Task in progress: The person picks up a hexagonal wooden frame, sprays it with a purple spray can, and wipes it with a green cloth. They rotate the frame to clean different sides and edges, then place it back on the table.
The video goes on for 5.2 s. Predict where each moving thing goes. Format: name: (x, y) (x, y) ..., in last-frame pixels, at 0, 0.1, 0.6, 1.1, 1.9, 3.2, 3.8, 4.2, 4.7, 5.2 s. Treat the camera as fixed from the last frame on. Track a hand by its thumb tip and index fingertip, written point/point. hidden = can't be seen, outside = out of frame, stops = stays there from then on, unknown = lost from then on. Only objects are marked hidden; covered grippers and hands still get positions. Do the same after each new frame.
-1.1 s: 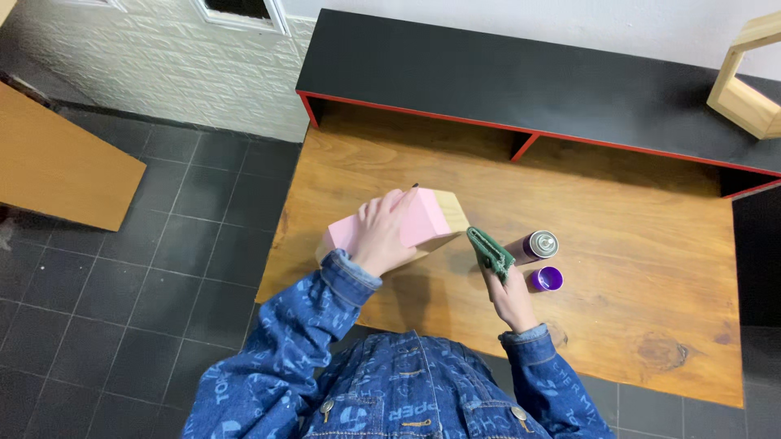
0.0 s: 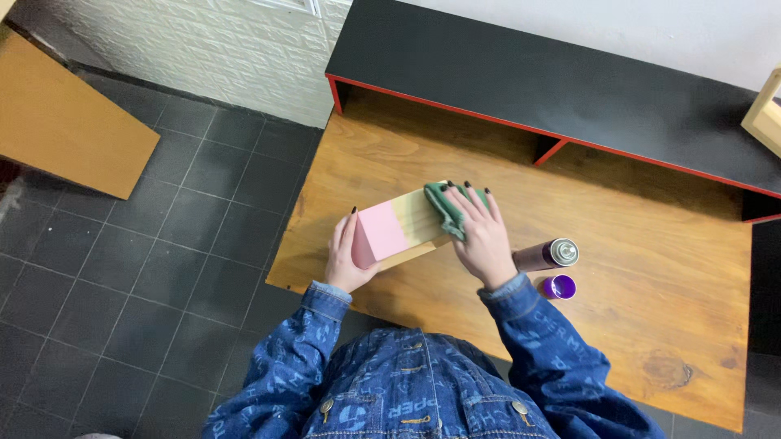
green cloth: (458, 206) (452, 203) (418, 237) (400, 238) (436, 223) (455, 210) (500, 252) (513, 255) (518, 253) (508, 245)
left hand: (378, 262)/(355, 211) (379, 264)/(354, 212) (377, 263)/(354, 213) (379, 265)/(356, 212) (381, 262)/(356, 213) (382, 264)/(356, 213) (440, 248)/(420, 180) (432, 245)/(424, 184) (409, 254)/(386, 197) (398, 255)/(360, 210)
right hand: (455, 231)/(443, 192) (440, 230)/(428, 188) (412, 269)/(394, 235) (390, 270)/(374, 238) (425, 255)/(409, 224) (443, 241)/(429, 208) (496, 266)/(494, 253) (505, 268)/(507, 250) (512, 262)/(516, 235) (500, 255)/(504, 226)

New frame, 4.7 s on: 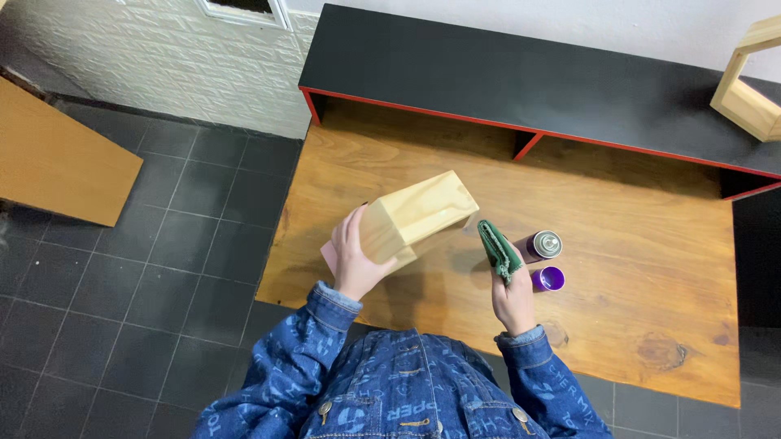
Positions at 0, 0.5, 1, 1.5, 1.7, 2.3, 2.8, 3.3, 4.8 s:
pink and natural wood hexagonal frame: (403, 226) (394, 223) (389, 229) (393, 226) (393, 227) (392, 227) (394, 228) (392, 229) (385, 227)
green cloth: (498, 250) (488, 244) (442, 207) (410, 234) (439, 203) (431, 202) (415, 209) (456, 199) (448, 282)
left hand: (393, 260)/(364, 205) (382, 263)/(340, 221) (374, 267)/(330, 229) (372, 270)/(329, 230) (372, 271)/(328, 231) (370, 271)/(327, 230) (370, 272)/(328, 231) (370, 272)/(327, 233) (376, 270)/(345, 217)
right hand: (493, 260)/(494, 233) (480, 254)/(481, 225) (436, 225)/(423, 191) (407, 259)/(385, 235) (427, 229)/(413, 194) (419, 233)/(400, 198) (407, 242)/(389, 213) (457, 208)/(447, 198) (427, 273)/(439, 240)

